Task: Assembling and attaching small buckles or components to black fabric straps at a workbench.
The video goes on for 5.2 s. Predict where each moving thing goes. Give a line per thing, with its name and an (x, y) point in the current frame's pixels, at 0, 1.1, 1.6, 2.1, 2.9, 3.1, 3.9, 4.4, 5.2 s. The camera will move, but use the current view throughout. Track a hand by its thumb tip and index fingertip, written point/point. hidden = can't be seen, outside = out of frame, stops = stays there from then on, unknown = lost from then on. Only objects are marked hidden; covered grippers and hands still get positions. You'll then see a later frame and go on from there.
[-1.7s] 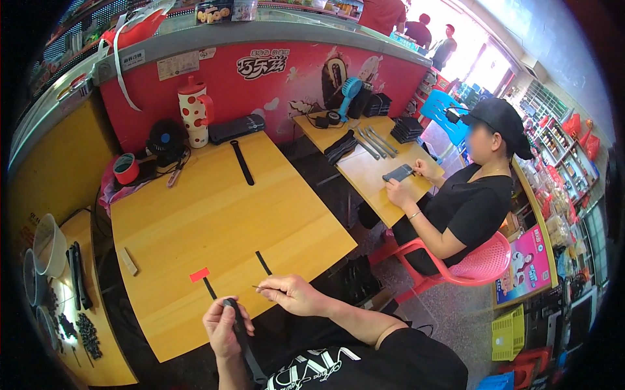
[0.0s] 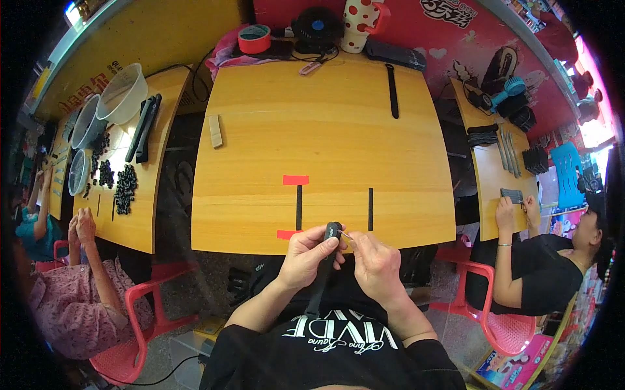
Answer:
bundle of black fabric straps: (323, 268) (330, 248) (323, 242) (324, 246) (311, 271) (337, 234) (322, 275) (328, 271) (325, 268)
left hand: (333, 240)/(343, 228) (339, 246)/(339, 252) (330, 246)/(328, 250) (329, 254)/(324, 255) (327, 236)/(336, 238) (342, 236)/(347, 233) (325, 237)/(342, 240) (329, 229)/(351, 232) (339, 244)/(349, 238)
right hand: (356, 248)/(352, 235) (355, 254)/(349, 244) (348, 245)/(338, 220) (356, 243)/(330, 225) (335, 231)/(330, 209) (350, 228)/(354, 209) (440, 241)/(432, 248) (360, 233)/(365, 241) (351, 245)/(364, 248)

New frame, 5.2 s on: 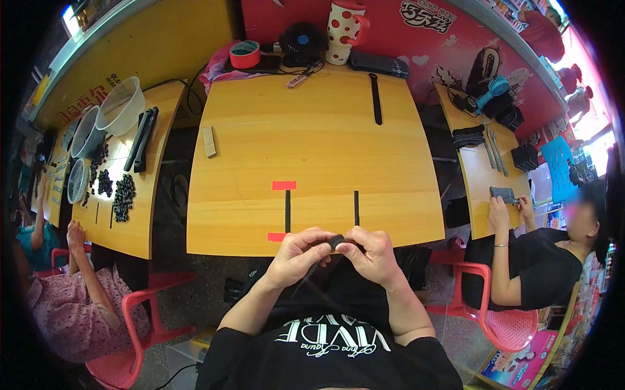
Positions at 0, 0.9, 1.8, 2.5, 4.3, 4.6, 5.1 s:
bundle of black fabric straps: (314, 267) (332, 257) (316, 264) (206, 250) (292, 261) (304, 267) (306, 268)
small metal pick tool: hidden hidden hidden hidden (342, 214) (316, 238) (323, 232)
black fabric strap: hidden hidden hidden (482, 187) (392, 103) stops
left hand: (327, 243)/(337, 238) (337, 252)/(342, 250) (306, 224)/(317, 230) (171, 201)/(186, 200) (284, 220)/(305, 221) (302, 228)/(322, 228) (305, 230)/(326, 226)
right hand: (338, 244)/(351, 248) (339, 262)/(361, 261) (325, 279)/(349, 275) (483, 197)/(478, 207) (354, 220)/(349, 213) (328, 245)/(323, 237) (338, 246)/(333, 232)

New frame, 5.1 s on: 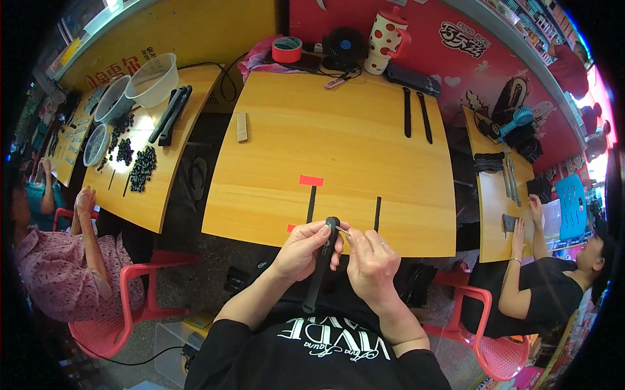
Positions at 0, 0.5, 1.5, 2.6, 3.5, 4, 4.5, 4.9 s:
bundle of black fabric straps: (321, 264) (320, 265) (334, 250) (323, 274) (337, 261) (329, 268) (304, 244) (334, 268)
small metal pick tool: (343, 231) (344, 234) (348, 243) hidden hidden hidden hidden (362, 224)
left hand: (326, 226)/(347, 226) (328, 227)/(348, 229) (337, 252)/(330, 260) (345, 248)/(351, 263) (346, 249)/(348, 252) (340, 225)/(350, 235) (293, 197)/(306, 202) (339, 219)/(352, 234)
right hand: (355, 247)/(353, 232) (356, 249)/(355, 231) (363, 249)/(358, 236) (348, 254)/(359, 256) (351, 258)/(367, 257) (347, 238)/(365, 246) (325, 294)/(347, 293) (348, 239)/(372, 231)

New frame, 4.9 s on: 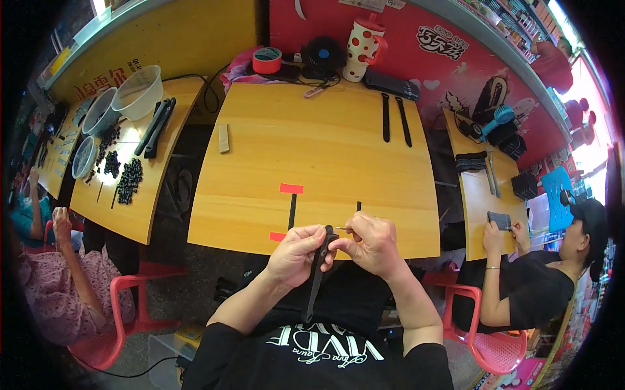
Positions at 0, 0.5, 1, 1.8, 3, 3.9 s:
bundle of black fabric straps: (317, 273) (319, 271) (212, 199) (254, 236) (296, 278) (300, 282)
small metal pick tool: (343, 229) hidden hidden hidden (316, 248) (322, 245)
black fabric strap: hidden hidden (304, 290) (362, 91) (354, 111) (354, 111)
left hand: (320, 226)/(333, 239) (315, 230)/(329, 237) (174, 161)/(186, 158) (238, 194)/(255, 198) (293, 230)/(316, 238) (303, 239)/(322, 243)
right hand: (330, 245)/(353, 235) (326, 254)/(349, 253) (360, 347)/(382, 326) (381, 100)/(383, 102) (319, 254)/(316, 252) (334, 258)/(333, 249)

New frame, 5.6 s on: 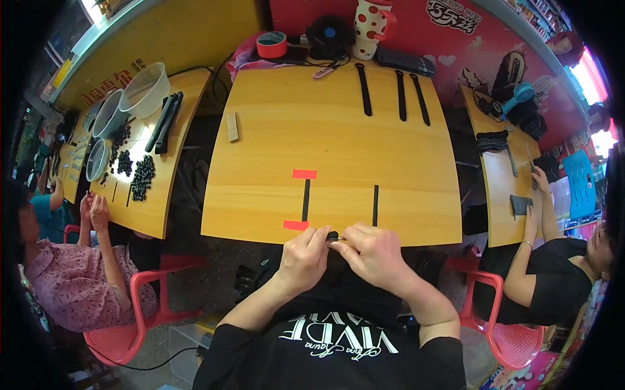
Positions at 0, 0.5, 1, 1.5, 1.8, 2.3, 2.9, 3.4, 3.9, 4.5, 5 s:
bundle of black fabric straps: (330, 244) (332, 249) (327, 263) (326, 273) (325, 278) (325, 271) (323, 283) (320, 284) (225, 211) (249, 238) (243, 232)
small metal pick tool: (341, 239) (342, 241) (343, 243) (344, 245) hidden hidden hidden (335, 252) hidden hidden (387, 113)
black fabric strap: hidden hidden hidden hidden hidden hidden hidden hidden (302, 299) (419, 86) (373, 89)
left hand: (328, 243)/(330, 231) (331, 247)/(339, 241) (328, 235)/(334, 225) (333, 237)/(348, 239) (334, 237)/(345, 247) (314, 220)/(332, 226) (326, 244)/(342, 255) (323, 257)/(336, 261) (195, 168)/(209, 171) (232, 192)/(251, 197) (229, 202)/(251, 209)
right hand: (339, 245)/(351, 248) (340, 251)/(352, 251) (340, 244)/(349, 249) (345, 252)/(361, 247) (342, 252)/(359, 247) (334, 263)/(359, 266) (333, 272)/(352, 260) (324, 279)/(344, 268) (336, 340)/(365, 322) (448, 73)/(450, 74) (394, 121)/(392, 115)

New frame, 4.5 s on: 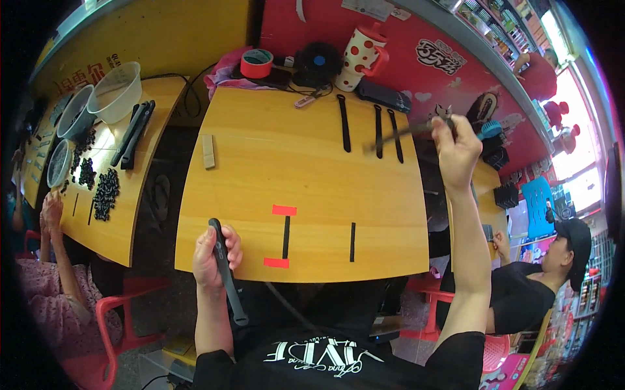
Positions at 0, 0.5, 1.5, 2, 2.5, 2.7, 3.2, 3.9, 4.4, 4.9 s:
bundle of black fabric straps: (227, 275) (222, 270) (273, 260) (250, 245) (162, 224) (202, 197) (293, 159) (296, 163) (267, 138) (252, 132)
small metal pick tool: hidden (361, 147) (314, 246) hidden hidden hidden (357, 152) (350, 149) stops
black fabric strap: (345, 123) (345, 123) (308, 198) (306, 230) (210, 157) (243, 149) (324, 127) (322, 126) (332, 125) (313, 128)
black fabric strap: (405, 132) (349, 121) (314, 205) (353, 241) (416, 110) (396, 104) (359, 127) (355, 125) (362, 127) (353, 126)
left hand: (208, 226)/(227, 232) (205, 237)/(228, 245) (318, 224)/(302, 221) (268, 259)/(270, 256) (187, 199)/(185, 193) (235, 162)/(233, 159) (325, 130)/(322, 128) (327, 139)/(320, 138) (334, 136)/(337, 121) (321, 147)/(321, 126)
right hand: (435, 122)/(437, 124) (366, 155)/(365, 150) (317, 242)/(319, 241) (373, 237)/(378, 241) (447, 125)/(447, 126) (396, 117)/(396, 114) (356, 153)/(360, 152) (352, 154)/(358, 155) stops

